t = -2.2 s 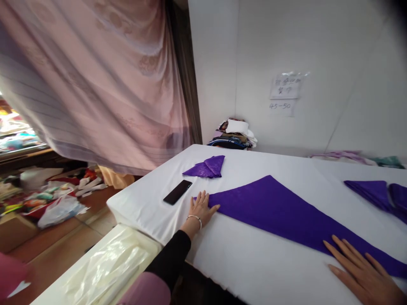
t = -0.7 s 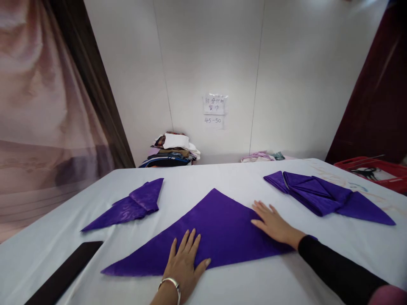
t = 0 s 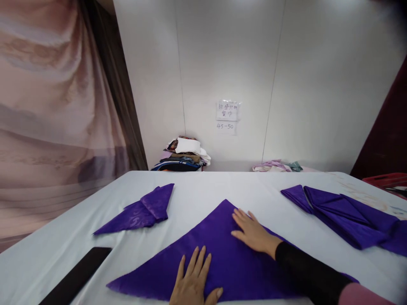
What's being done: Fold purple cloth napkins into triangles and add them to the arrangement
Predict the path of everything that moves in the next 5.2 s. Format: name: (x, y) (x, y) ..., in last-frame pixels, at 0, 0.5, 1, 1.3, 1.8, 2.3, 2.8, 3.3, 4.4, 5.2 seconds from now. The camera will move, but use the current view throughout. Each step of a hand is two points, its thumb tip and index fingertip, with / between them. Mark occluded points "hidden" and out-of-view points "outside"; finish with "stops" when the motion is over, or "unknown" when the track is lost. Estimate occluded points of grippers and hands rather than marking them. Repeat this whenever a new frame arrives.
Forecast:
purple cloth napkin: (224, 254) (224, 254) (224, 254) (224, 254) (224, 254) (224, 254) (224, 254) (224, 254) (221, 257) (215, 260)
right hand: (233, 233)/(233, 216) (224, 209)/(226, 199) (211, 241)/(208, 221) (217, 249)/(214, 227) (232, 267)/(226, 242) (232, 270)/(227, 243) (232, 269)/(226, 243) (231, 269)/(225, 243) (228, 202)/(226, 202) (226, 202)/(223, 203)

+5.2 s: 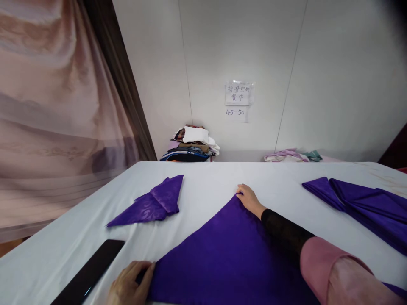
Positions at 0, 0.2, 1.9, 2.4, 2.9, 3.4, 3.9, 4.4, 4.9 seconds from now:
purple cloth napkin: (232, 258) (232, 258) (232, 256) (232, 257) (237, 257) (237, 257) (237, 257) (237, 257) (249, 257)
right hand: (239, 195)/(236, 195) (240, 193)/(238, 195) (242, 193)/(243, 196) (243, 192)/(243, 194) (226, 226)/(222, 208) (242, 208)/(245, 195) (264, 239)/(258, 218) (326, 253)/(319, 241) (358, 274)/(368, 280)

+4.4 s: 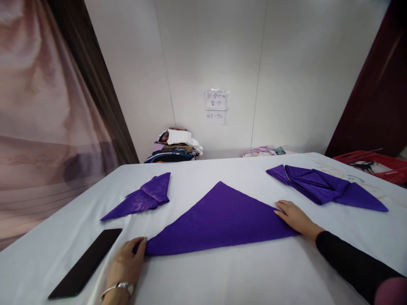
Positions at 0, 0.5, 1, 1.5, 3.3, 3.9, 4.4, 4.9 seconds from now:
purple cloth napkin: (221, 220) (224, 220) (226, 220) (229, 216) stops
left hand: (146, 239)/(145, 240) (156, 240)/(154, 238) (156, 241)/(155, 243) (168, 246)/(168, 243) (155, 250)/(152, 246) (166, 251)/(159, 268) (194, 237)/(191, 226) (221, 240)/(215, 221)
right hand: (275, 211)/(273, 206) (292, 219)/(297, 222) (295, 221)/(302, 225) (298, 205)/(295, 204) (311, 212)/(309, 210) (294, 214)/(291, 205) (246, 246)/(238, 221) (266, 240)/(258, 218)

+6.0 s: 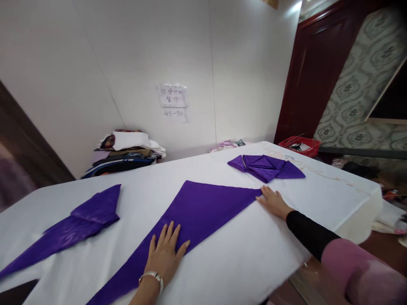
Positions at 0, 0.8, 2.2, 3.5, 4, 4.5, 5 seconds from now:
purple cloth napkin: (194, 216) (194, 216) (194, 216) (194, 216) (196, 215) (210, 208) (216, 207)
right hand: (256, 198)/(259, 189) (230, 210)/(229, 198) (198, 198)/(200, 188) (232, 225)/(226, 209) (202, 259)/(190, 236) (173, 218)/(172, 205) (231, 193)/(230, 193)

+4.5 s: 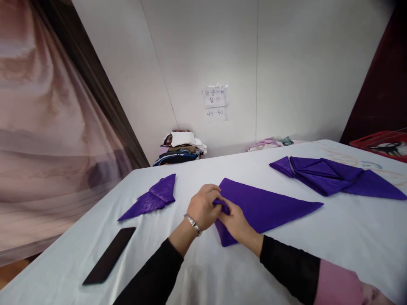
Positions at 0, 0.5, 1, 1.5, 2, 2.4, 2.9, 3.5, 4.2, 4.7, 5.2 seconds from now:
purple cloth napkin: (248, 208) (253, 207) (260, 206) (255, 203) (254, 201) (256, 201) (257, 201) (257, 201) (259, 203) (254, 207) (247, 216)
left hand: (215, 204)/(223, 201) (237, 215)/(237, 206) (259, 234)/(261, 217) (255, 226)/(257, 217) (255, 227)/(257, 217) (254, 226)/(257, 217) (255, 226)/(257, 220) (255, 226)/(258, 221) (247, 228)/(255, 227) (231, 226)/(240, 223) (212, 228)/(219, 226)
right hand: (215, 211)/(214, 198) (274, 199)/(272, 198) (288, 199)/(287, 197) (296, 196)/(297, 193) (304, 199)/(304, 193) (311, 193)/(309, 188) (315, 194)/(314, 189) (319, 199)/(315, 192) (320, 204)/(319, 203) (318, 214)/(317, 218) (315, 240)/(315, 248)

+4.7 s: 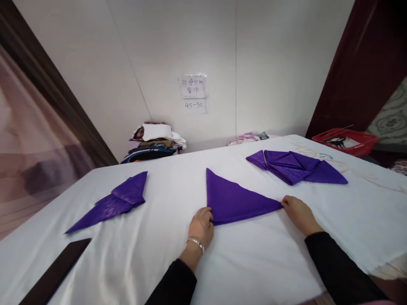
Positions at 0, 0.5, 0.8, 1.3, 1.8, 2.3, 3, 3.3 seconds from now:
purple cloth napkin: (230, 202) (222, 211) (225, 214) (226, 213) (219, 215) stops
left hand: (205, 223)/(214, 220) (185, 229)/(192, 225) (188, 233)/(196, 227) (225, 228)/(220, 213) stops
right hand: (284, 203)/(283, 207) (280, 228)/(280, 234) (286, 235)/(285, 240) (286, 235)/(282, 235) (194, 224)/(193, 205) (193, 199)/(197, 187) (200, 187)/(207, 179) (196, 185)/(203, 177)

